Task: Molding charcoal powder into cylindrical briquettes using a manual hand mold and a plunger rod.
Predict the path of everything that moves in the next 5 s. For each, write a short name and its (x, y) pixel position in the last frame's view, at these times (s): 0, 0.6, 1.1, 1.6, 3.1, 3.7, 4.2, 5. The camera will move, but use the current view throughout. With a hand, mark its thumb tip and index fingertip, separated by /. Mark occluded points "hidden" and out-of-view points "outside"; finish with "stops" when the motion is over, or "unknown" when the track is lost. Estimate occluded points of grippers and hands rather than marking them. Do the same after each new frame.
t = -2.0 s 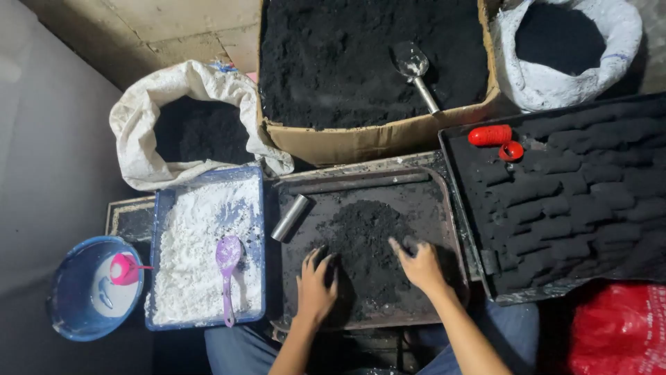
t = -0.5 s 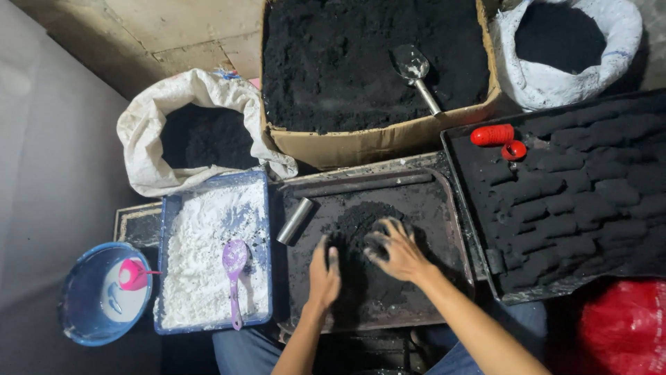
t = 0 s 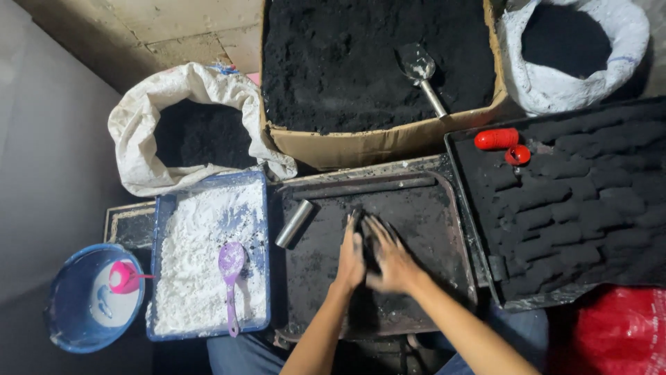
pile of black charcoal mixture: (366, 248) (364, 235) (364, 248) (387, 253) (366, 250) (366, 251) (380, 251) (367, 249)
left hand: (357, 230)/(355, 213) (360, 246)/(344, 225) (333, 242)/(331, 224) (394, 249)/(391, 232) (355, 235)/(356, 220) (354, 235)/(356, 220) (375, 235)/(376, 216) (355, 252)/(353, 235)
right hand: (365, 280)/(363, 226) (366, 250)/(355, 239) (373, 288)/(378, 231) (404, 267)/(424, 238) (354, 271)/(359, 232) (367, 274)/(369, 248) (385, 243)/(380, 222) (367, 267)/(358, 235)

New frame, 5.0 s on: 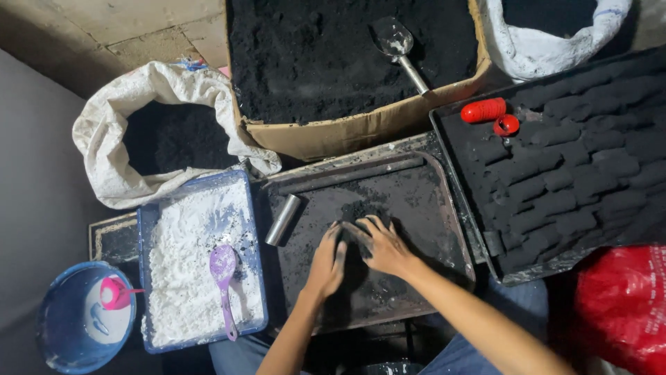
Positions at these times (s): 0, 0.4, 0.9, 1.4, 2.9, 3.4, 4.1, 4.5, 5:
pile of black charcoal mixture: (356, 237) (360, 242) (354, 234) (350, 237) (362, 237) (367, 240) (380, 237) (384, 239) (373, 239)
left hand: (343, 243)/(340, 226) (369, 317)/(340, 251) (350, 271)/(329, 233) (338, 228)/(329, 209) (326, 212)/(356, 213) (359, 237)/(355, 224) (380, 247)/(380, 217) (370, 248)/(379, 224) (353, 252)/(358, 226)
right hand: (359, 255)/(346, 225) (386, 311)/(372, 235) (369, 263)/(364, 216) (354, 230)/(344, 218) (377, 217)/(374, 215) (371, 247)/(374, 223) (390, 231)/(394, 219) (394, 235)/(402, 221) (401, 229)/(403, 227)

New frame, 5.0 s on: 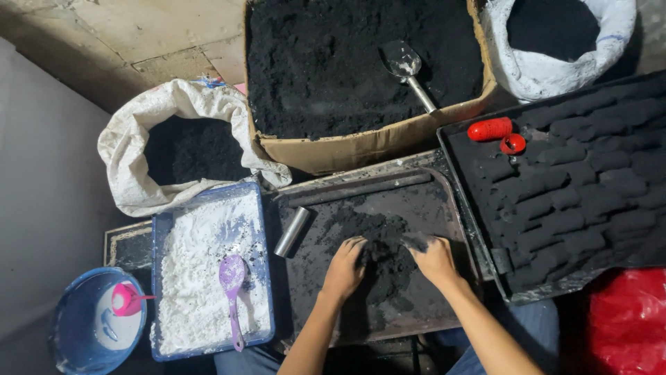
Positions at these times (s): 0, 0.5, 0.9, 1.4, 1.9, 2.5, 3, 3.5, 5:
left hand: (362, 266)/(367, 240) (371, 249)/(365, 250) (357, 253)/(358, 249) (350, 228)/(345, 214) (377, 242)/(365, 218) (341, 240)/(337, 219) (349, 253)/(345, 236) (331, 286)/(337, 261) (329, 243)/(332, 232)
right hand: (410, 244)/(412, 242) (404, 242)/(406, 249) (404, 233)/(404, 231) (390, 230)/(399, 219) (362, 264)/(369, 224) (397, 267)/(406, 238) (394, 266)/(401, 244) (392, 282)/(393, 243) (368, 291)/(355, 238)

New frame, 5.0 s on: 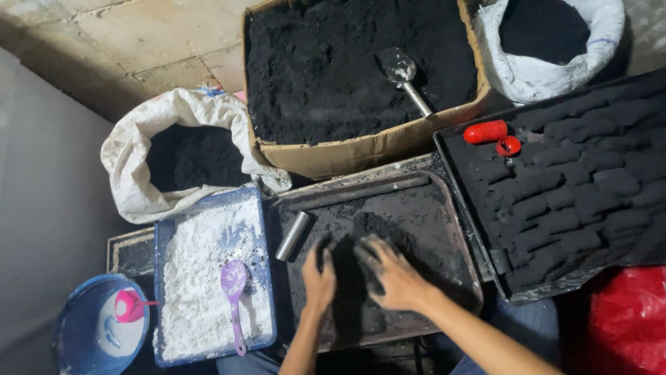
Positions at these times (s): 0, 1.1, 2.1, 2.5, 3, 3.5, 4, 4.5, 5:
steel cylindrical mold tube: (292, 236) (296, 246) (338, 273) (347, 268) (339, 271) (350, 266) stops
pile of black charcoal mixture: (380, 245) (396, 236) (396, 236) (396, 236) (398, 231) (391, 228) (386, 228) stops
left hand: (327, 248)/(329, 237) (306, 259)/(283, 241) (354, 259)/(346, 269) (332, 263)/(297, 268) (354, 257)/(350, 262) (360, 251)/(357, 262) (361, 256)/(355, 263) stops
right hand: (367, 295)/(353, 242) (333, 297)/(316, 281) (376, 272)/(369, 240) (362, 284)/(362, 263) (368, 257)/(394, 209) (385, 240)/(387, 228) (371, 232)/(376, 236) (349, 241)/(351, 240) (348, 243)/(344, 253)

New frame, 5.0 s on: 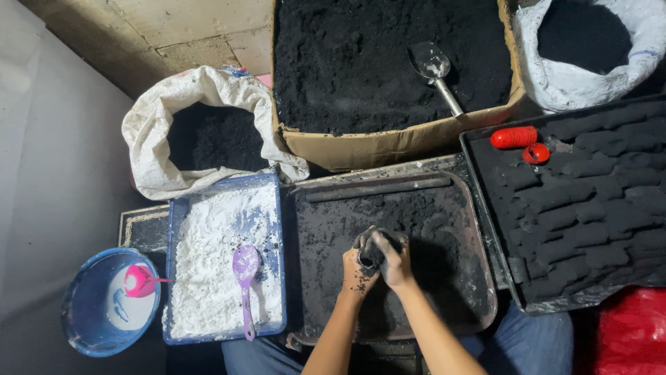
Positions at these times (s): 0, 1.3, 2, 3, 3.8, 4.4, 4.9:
left hand: (379, 253)/(375, 255) (381, 253)/(375, 253) (384, 259)/(374, 259) (381, 251)/(372, 257) (382, 254)/(376, 259) (382, 272)/(379, 255) (378, 251)/(373, 256)
right hand: (372, 235)/(367, 245) (383, 246)/(388, 238) (385, 286)/(384, 234) (384, 255)/(387, 251) (387, 263)/(387, 254) (381, 281)/(377, 256) (382, 282)/(381, 270)

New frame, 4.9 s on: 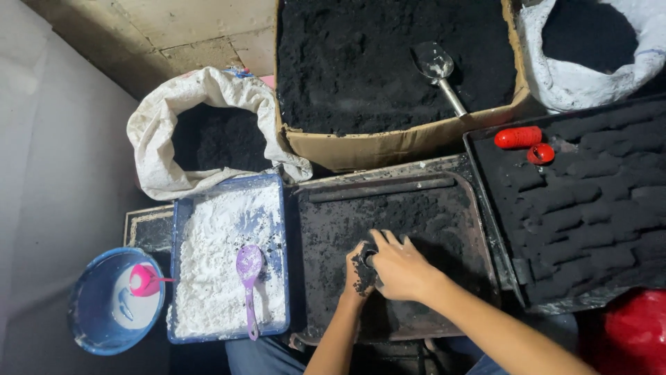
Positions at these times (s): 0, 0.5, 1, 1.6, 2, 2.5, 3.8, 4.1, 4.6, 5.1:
steel cylindrical mold tube: (369, 258) (365, 258) (365, 257) (364, 259) (367, 257) (364, 260) (355, 252) stops
long dark plunger rod: (382, 190) (382, 190) (382, 190) (382, 190) (382, 190) (382, 190) (451, 195) (460, 248) (399, 248) (389, 246)
left hand: (378, 252)/(373, 257) (378, 254)/(370, 257) (382, 255)/(374, 257) (380, 254)/(373, 258) (383, 256)/(374, 262) (380, 248)/(375, 256) (379, 247)/(373, 257) (379, 252)/(374, 256) (382, 255)/(373, 258) (342, 254)/(341, 236)
right hand: (381, 282)/(380, 271) (388, 276)/(377, 263) (383, 274)/(388, 265) (381, 276)/(381, 271) (393, 280)/(390, 274) (414, 260)/(414, 251) (408, 192)/(412, 206) (463, 265)/(438, 259) (379, 251)/(382, 263) (352, 248)/(367, 261)

